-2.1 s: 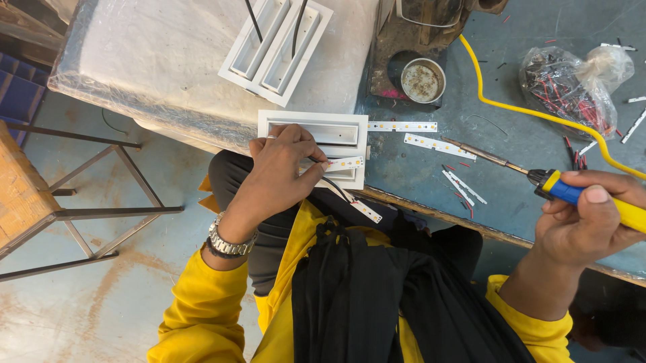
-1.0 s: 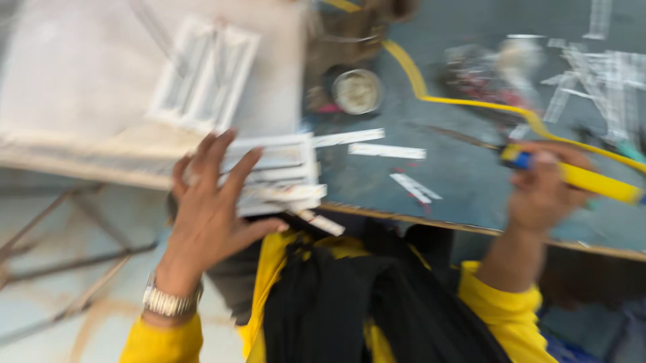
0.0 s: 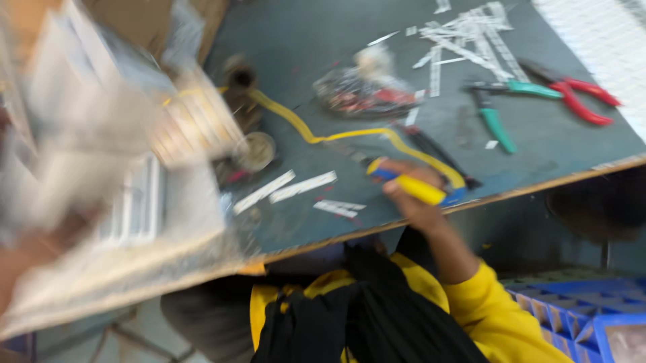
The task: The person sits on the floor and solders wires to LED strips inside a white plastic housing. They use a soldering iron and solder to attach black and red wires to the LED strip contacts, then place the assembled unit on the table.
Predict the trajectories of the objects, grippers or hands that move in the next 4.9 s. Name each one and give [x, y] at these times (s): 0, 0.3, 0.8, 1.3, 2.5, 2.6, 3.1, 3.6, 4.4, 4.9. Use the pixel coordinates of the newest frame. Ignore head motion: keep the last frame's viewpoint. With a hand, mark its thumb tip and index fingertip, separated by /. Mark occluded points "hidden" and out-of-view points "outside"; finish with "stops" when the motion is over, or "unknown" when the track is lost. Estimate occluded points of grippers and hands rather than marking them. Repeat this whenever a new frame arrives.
yellow and blue soldering iron: [387, 174] [370, 180] [367, 173] [365, 166] [331, 143] [336, 145] [384, 158] [323, 166] [246, 185] [232, 189]
white housing with wired LED strips: [86, 101] outside outside outside outside outside outside hidden hidden hidden
white two-slot housing with wires: [129, 202] [129, 202] [129, 202] [129, 202] [129, 202] [129, 202] [143, 183] [161, 216] [182, 241] [182, 241]
left hand: [118, 191]/[37, 125] outside outside outside [133, 238]/[120, 236] [137, 208]/[121, 199] [150, 183]/[153, 177] [205, 233]/[207, 226] [219, 245]/[216, 235] [215, 252]/[208, 246]
right hand: [384, 185]/[382, 167] [361, 197]/[362, 178] [358, 167]/[358, 148] [351, 189]/[359, 169] [325, 161]/[325, 151] [330, 167]/[329, 155] [375, 188]/[379, 164] [297, 208]/[310, 185] [244, 237]/[236, 210] [238, 244]/[227, 212]

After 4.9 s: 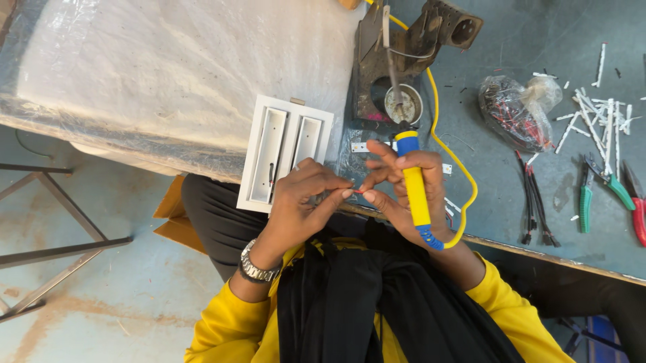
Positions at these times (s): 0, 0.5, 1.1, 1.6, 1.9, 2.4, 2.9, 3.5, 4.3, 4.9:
yellow and blue soldering iron: [408, 146] [465, 128] [446, 90] [468, 88] [492, 124] [458, 146] [439, 158] [424, 185] [413, 186] [433, 161]
round metal flux tin: [403, 104] [403, 104] [399, 105] [408, 105] [419, 138] [394, 158] [392, 160] [387, 171] [381, 171] [389, 160]
left hand: [349, 193]/[347, 184] [343, 189]/[339, 189] [346, 184]/[356, 155] [351, 174]/[361, 149] [352, 170]/[350, 144] [346, 172]/[335, 151] [350, 176]/[342, 179] [351, 173]/[340, 176] [352, 170]/[338, 175] [351, 166]/[341, 170]
right hand: [366, 196]/[396, 165] [398, 162]/[444, 143] [386, 132]/[427, 94] [393, 127]/[446, 89] [408, 171]/[472, 132] [381, 186]/[433, 158] [373, 186]/[421, 171] [370, 191]/[402, 193] [368, 194]/[392, 194] [370, 186]/[414, 172]

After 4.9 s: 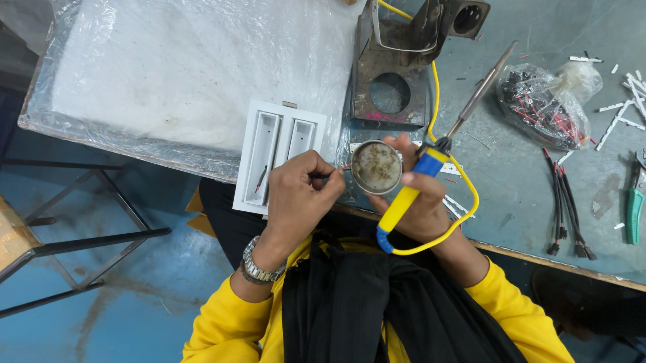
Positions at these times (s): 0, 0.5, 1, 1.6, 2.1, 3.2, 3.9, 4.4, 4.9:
yellow and blue soldering iron: [428, 165] [422, 165] [419, 166] [422, 163] [481, 93] [404, 133] [416, 125] [326, 80] [422, 131]
white two-slot housing with wires: [280, 158] [280, 158] [280, 158] [280, 158] [280, 158] [280, 158] [284, 160] [281, 158] [328, 156]
round metal flux tin: [376, 166] [367, 171] [365, 171] [367, 169] [415, 110] stops
white LED strip: [356, 147] [356, 147] [356, 147] [356, 147] [356, 147] [363, 177] [302, 179] [250, 181] [329, 268]
left hand: [338, 171]/[328, 176] [337, 179]/[327, 186] [337, 178]/[329, 185] [338, 180]/[330, 185] [342, 180]/[340, 174] [344, 187]/[341, 182] [288, 208]/[285, 204] [255, 207]/[249, 207] [296, 166]/[291, 163]
right hand: [365, 191]/[402, 179] [357, 193]/[396, 179] [356, 193]/[394, 180] [359, 192]/[397, 177] [402, 133]/[454, 96] [392, 162]/[383, 148] [362, 171]/[396, 148] [297, 142]/[315, 97] [375, 178]/[401, 145]

